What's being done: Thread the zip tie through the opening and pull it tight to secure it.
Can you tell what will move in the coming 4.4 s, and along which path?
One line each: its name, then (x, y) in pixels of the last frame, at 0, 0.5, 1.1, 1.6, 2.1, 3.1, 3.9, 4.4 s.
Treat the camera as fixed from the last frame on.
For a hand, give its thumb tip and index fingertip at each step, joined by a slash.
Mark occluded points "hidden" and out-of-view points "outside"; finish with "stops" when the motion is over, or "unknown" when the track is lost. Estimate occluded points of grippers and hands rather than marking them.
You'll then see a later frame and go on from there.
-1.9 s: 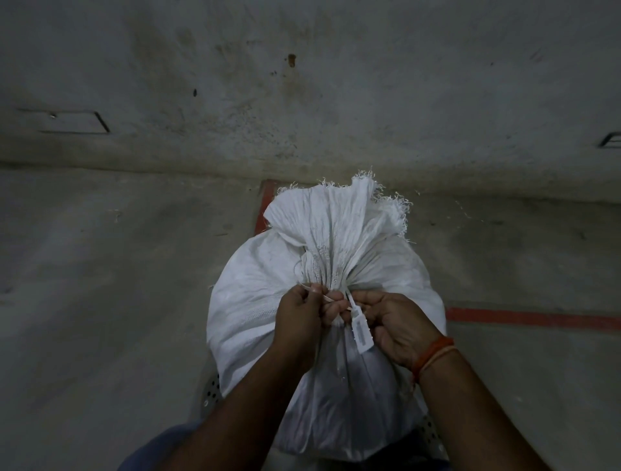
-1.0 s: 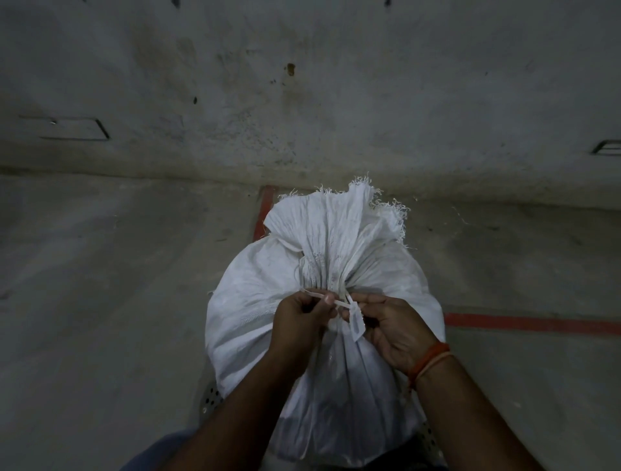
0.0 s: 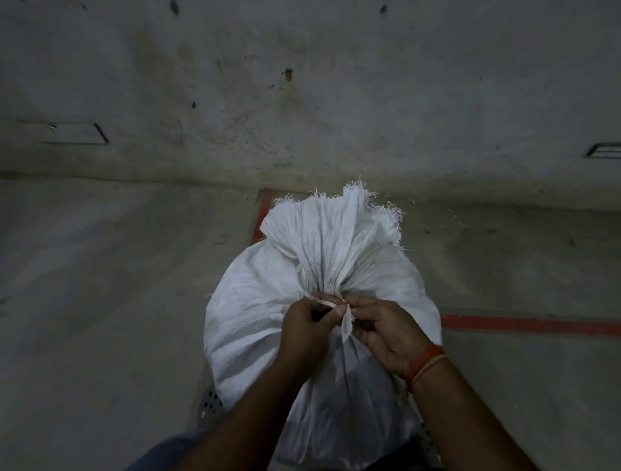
white woven sack: (328, 345) (326, 337) (326, 343) (323, 338) (324, 335) stops
white zip tie with tag: (345, 314) (328, 300) (318, 295) (312, 290) (323, 290) (323, 287) (320, 286) (319, 282)
left hand: (341, 307)/(345, 309) (317, 285)/(322, 303) (321, 296)/(314, 294) (315, 292)/(309, 287) (311, 285)/(317, 287) (310, 284)/(315, 290) (307, 283)/(312, 288) (307, 283)/(309, 288)
right hand: (350, 316)/(333, 304) (341, 306)/(340, 295) (350, 315)/(346, 308) (335, 327)/(315, 305) (334, 309)/(338, 315) (330, 300)/(338, 306) (314, 294)/(323, 297) (316, 291)/(327, 297)

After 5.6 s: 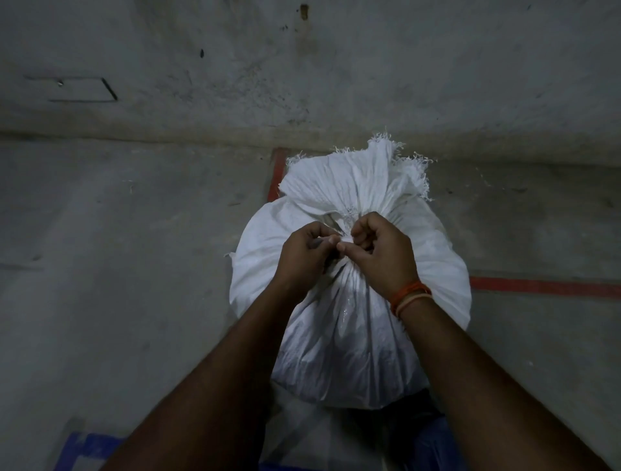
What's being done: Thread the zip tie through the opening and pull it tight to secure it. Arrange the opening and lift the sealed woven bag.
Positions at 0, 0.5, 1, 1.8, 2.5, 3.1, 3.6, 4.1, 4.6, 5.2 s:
white woven sack: (346, 286) (351, 285) (362, 260) (362, 328) (358, 333) (360, 332) (360, 324) (354, 323) (351, 313) (347, 306)
left hand: (333, 239)/(336, 245) (335, 203)/(334, 226) (393, 48)/(357, 42) (352, 72)/(362, 104) (418, 176)/(377, 111) (376, 123)/(368, 166) (386, 214)/(336, 160) (336, 188)/(324, 190) (333, 235)/(323, 261) (322, 221)/(302, 204)
right hand: (339, 244)/(353, 239) (389, 203)/(402, 213) (393, 55)/(432, 15) (411, 31)/outside (398, 112)/(393, 132) (404, 176)/(405, 149) (394, 177)/(382, 193) (395, 199)/(409, 194) (393, 225)/(386, 225) (356, 236)/(360, 243)

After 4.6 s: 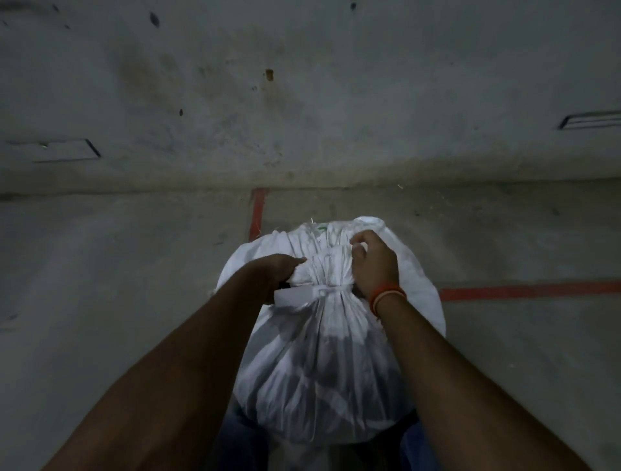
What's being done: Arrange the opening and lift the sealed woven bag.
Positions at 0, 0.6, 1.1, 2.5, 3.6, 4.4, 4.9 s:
white woven sack: (330, 328) (327, 322) (329, 322) (324, 311) outside hidden hidden
white zip tie with tag: (307, 293) (307, 293) (307, 293) (295, 272) hidden hidden hidden
left hand: (307, 259)/(301, 283) (295, 247)/(278, 234) (311, 325)/(305, 258) (308, 280)/(298, 273) outside unknown
right hand: (358, 244)/(353, 245) (327, 257)/(332, 264) (332, 271)/(344, 253) (324, 285)/(341, 258) outside unknown

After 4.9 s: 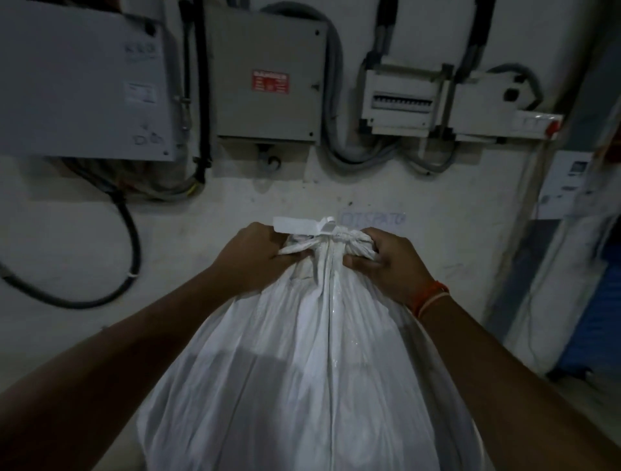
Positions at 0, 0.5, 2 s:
white woven sack: (318, 364) (446, 336) outside
white zip tie with tag: (309, 226) (437, 230) outside
left hand: (310, 244)/(294, 246) (426, 242)/(407, 244) outside
right hand: (344, 258)/(354, 251) (452, 252)/(456, 247) outside/(431, 467)

